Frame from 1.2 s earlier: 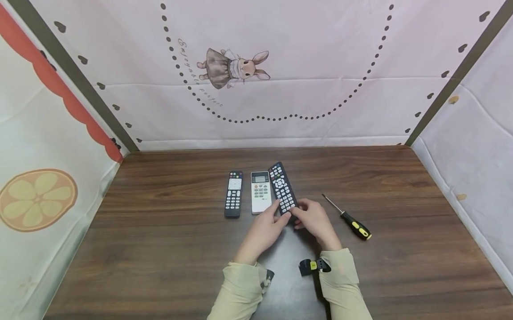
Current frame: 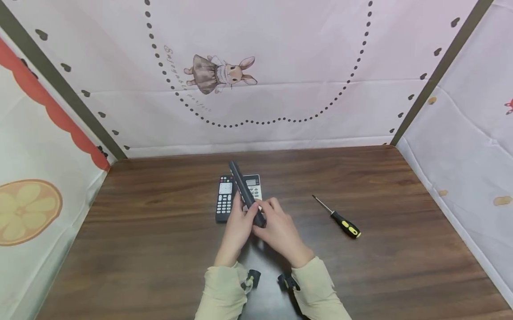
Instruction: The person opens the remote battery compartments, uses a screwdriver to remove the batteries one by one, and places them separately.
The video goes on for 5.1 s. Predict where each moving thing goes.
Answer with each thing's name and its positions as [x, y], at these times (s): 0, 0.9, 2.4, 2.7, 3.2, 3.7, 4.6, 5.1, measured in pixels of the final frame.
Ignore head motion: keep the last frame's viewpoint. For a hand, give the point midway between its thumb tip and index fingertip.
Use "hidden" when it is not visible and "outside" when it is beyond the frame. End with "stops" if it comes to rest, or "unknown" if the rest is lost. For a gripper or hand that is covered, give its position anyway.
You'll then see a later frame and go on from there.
large black remote: [248, 194] [253, 196] [260, 208] [260, 208] [263, 208] [259, 208] stops
black battery cover: hidden [260, 214] [263, 231] [263, 232] [265, 232] [266, 227] [317, 220] [326, 223]
left hand: [242, 193] [245, 197] [253, 204] [254, 204] [256, 205] [251, 203] stops
right hand: [246, 212] [248, 208] [255, 214] [255, 214] [256, 215] [256, 216] [303, 207] [315, 212]

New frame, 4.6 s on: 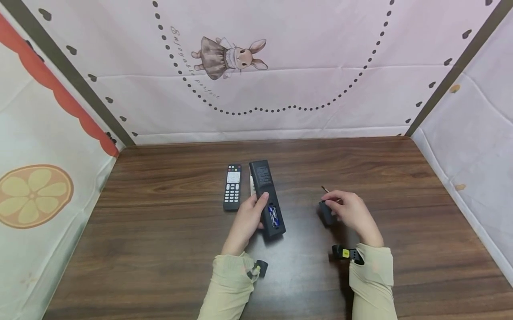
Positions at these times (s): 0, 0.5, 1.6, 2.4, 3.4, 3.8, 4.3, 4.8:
large black remote: [267, 198] [267, 199] [272, 200] [267, 199] [270, 197] [272, 200] [277, 209] [277, 208]
black battery cover: [327, 213] [336, 217] [343, 218] stops
black and yellow screwdriver: [326, 189] [326, 189] [349, 206] [343, 200] [310, 208] [307, 211] [309, 217] [310, 216]
blue battery: [276, 216] [276, 216] [280, 218] [270, 215] [270, 219] [266, 223] [266, 231] [267, 230]
blue battery: [272, 218] [272, 217] [276, 219] [266, 216] [267, 218] [262, 223] [262, 230] [263, 229]
left hand: [258, 195] [259, 195] [263, 194] [257, 188] [264, 192] [265, 198] [268, 206] [268, 203]
right hand: [313, 200] [324, 205] [335, 200] [332, 203] [297, 208] [294, 211] [295, 217] [297, 216]

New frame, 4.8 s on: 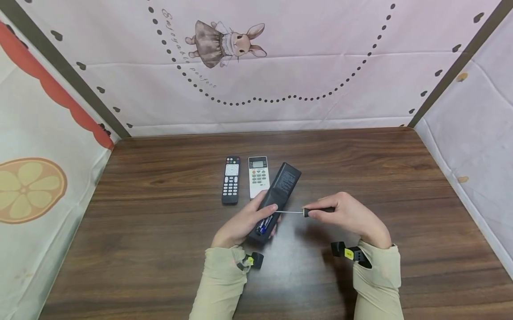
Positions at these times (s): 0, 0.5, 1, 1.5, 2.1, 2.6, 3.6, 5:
large black remote: [276, 203] [275, 200] [274, 197] [264, 190] [260, 185] [252, 181] [245, 178] [255, 185]
black and yellow screwdriver: [310, 212] [311, 211] [311, 207] [310, 199] [306, 211] [299, 211] [290, 209] [321, 198]
blue battery: [266, 225] [267, 222] [268, 218] [265, 209] [265, 202] [259, 197] [253, 191] [265, 198]
blue battery: [262, 224] [263, 222] [264, 217] [261, 209] [260, 201] [256, 197] [249, 191] [261, 197]
left hand: [267, 197] [266, 195] [265, 192] [257, 185] [256, 187] [247, 184] [240, 181] [250, 186]
right hand: [297, 211] [298, 209] [298, 205] [296, 199] [293, 210] [284, 210] [274, 208] [305, 198]

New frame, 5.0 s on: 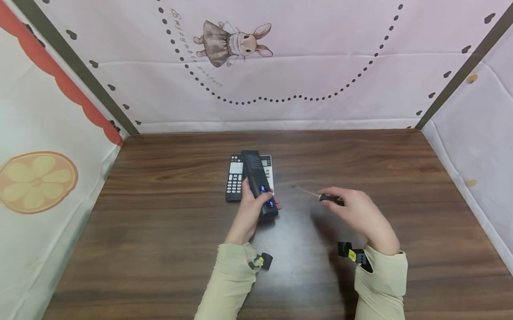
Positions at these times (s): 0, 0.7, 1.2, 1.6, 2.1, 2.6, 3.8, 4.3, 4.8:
large black remote: [259, 183] [307, 180] [327, 179] [332, 181] [334, 181] [331, 182] [318, 195] [317, 196] [322, 198]
black and yellow screwdriver: [325, 197] [352, 187] [360, 188] [360, 188] [361, 188] [361, 189] [362, 195] [360, 200] [356, 201]
blue battery: [269, 196] hidden hidden hidden hidden [342, 196] stops
blue battery: [265, 196] hidden hidden hidden hidden hidden [334, 207] stops
left hand: [254, 184] [296, 182] [314, 182] [320, 184] [323, 185] [321, 184] [305, 192] [299, 192] [306, 194]
right hand: [308, 197] [335, 185] [343, 186] [343, 186] [344, 186] [344, 186] [347, 188] [346, 194] [342, 195]

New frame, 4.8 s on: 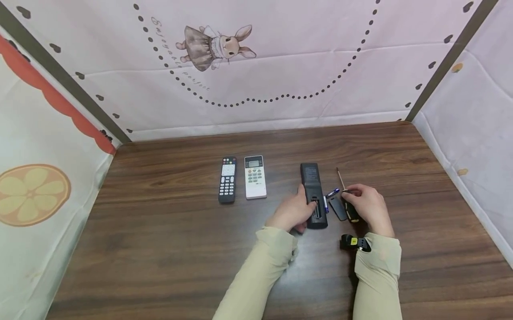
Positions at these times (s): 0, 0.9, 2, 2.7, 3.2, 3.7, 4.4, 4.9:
large black remote: [313, 196] [305, 187] [297, 183] stops
white remote: [255, 177] [255, 177] [255, 177] [267, 190] [268, 189] [279, 182] [278, 174] [273, 170]
left hand: [297, 193] [299, 196] [260, 187] [264, 200] [261, 192] [266, 181] [263, 174] [259, 169]
right hand: [334, 191] [332, 189] [333, 180] [331, 179] [326, 179] [301, 175] [270, 182] [265, 186]

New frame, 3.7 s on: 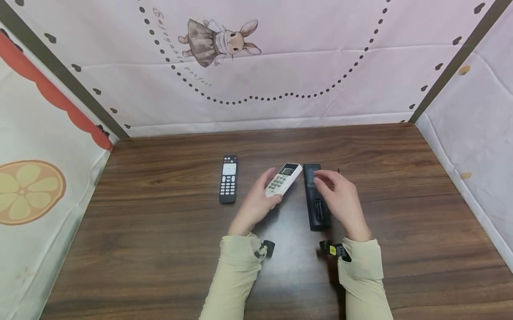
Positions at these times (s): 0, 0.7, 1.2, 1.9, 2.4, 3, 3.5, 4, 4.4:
white remote: [282, 182] [281, 175] [276, 171] [282, 172] [282, 174] [278, 174] [265, 171] stops
white battery cover: hidden [277, 195] [274, 191] [275, 193] [275, 197] [275, 198] [291, 197] [296, 196] [295, 199]
left hand: [268, 182] [266, 174] [262, 170] [269, 168] [266, 169] [263, 168] [253, 167] stops
right hand: [305, 176] [274, 183] [269, 187] [270, 189] [268, 193] [271, 195] [281, 189] [288, 192] [288, 195]

